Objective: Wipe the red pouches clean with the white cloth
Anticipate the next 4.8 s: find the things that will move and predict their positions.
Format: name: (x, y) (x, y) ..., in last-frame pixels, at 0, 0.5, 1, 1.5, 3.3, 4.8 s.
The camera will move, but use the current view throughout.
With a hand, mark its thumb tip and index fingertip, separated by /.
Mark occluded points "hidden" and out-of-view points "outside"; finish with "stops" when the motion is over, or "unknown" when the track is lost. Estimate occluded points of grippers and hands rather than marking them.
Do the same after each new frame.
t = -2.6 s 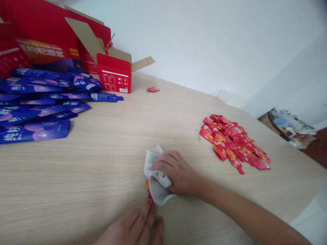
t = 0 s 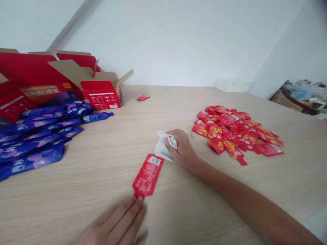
white cloth: (166, 146) (149, 161) (141, 184) (138, 184) (168, 147) (164, 140)
red pouch: hidden (151, 183) hidden hidden hidden (196, 108)
right hand: (166, 143)/(164, 137) (152, 163)/(146, 155) (143, 187)/(135, 179) (144, 182)/(135, 173) (163, 134)/(163, 127) (166, 133)/(165, 129)

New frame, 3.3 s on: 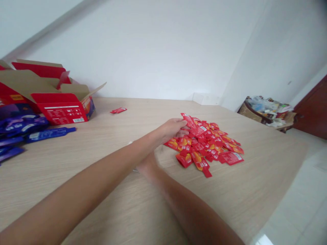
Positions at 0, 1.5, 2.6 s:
white cloth: (134, 167) (128, 159) (128, 158)
red pouch: (118, 110) (118, 110) (113, 117)

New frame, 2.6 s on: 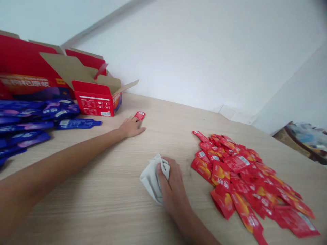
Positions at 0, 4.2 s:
white cloth: (154, 178) (114, 233)
right hand: (161, 166)/(159, 160) outside/(109, 221)

